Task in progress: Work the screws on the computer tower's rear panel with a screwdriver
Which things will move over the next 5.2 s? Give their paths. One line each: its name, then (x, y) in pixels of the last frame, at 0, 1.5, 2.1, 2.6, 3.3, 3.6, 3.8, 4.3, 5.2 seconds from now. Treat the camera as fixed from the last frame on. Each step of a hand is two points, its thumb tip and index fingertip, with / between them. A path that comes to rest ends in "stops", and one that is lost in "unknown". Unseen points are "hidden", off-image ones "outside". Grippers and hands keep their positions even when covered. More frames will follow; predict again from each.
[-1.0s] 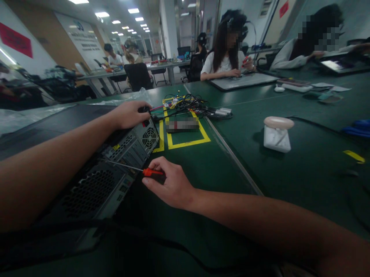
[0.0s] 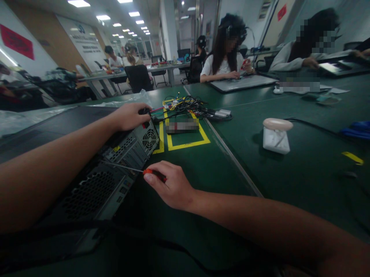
left hand: (149, 118)/(152, 111) (168, 126)/(171, 113) (188, 134)/(189, 122) (190, 132)/(187, 122) (185, 111)/(184, 99) (159, 102)/(155, 91) (149, 112)/(144, 104) (148, 113)/(146, 114) (147, 112)/(147, 112)
right hand: (143, 175)/(144, 176) (143, 183)/(146, 171) (141, 182)/(145, 164) (140, 181)/(147, 164) (139, 183)/(145, 171) (142, 181)/(146, 174) (144, 179)/(146, 173) (143, 181)/(147, 173) (145, 178)/(150, 173)

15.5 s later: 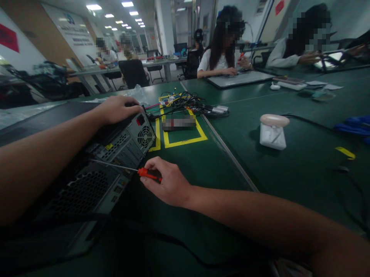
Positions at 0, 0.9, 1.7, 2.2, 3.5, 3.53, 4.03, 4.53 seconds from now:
left hand: (144, 108)/(139, 108) (144, 108)/(139, 108) (143, 108)/(139, 108) (144, 108)/(139, 108) (145, 108)/(142, 108) (145, 108)/(143, 108) (146, 114)/(147, 110) (146, 111)/(147, 112)

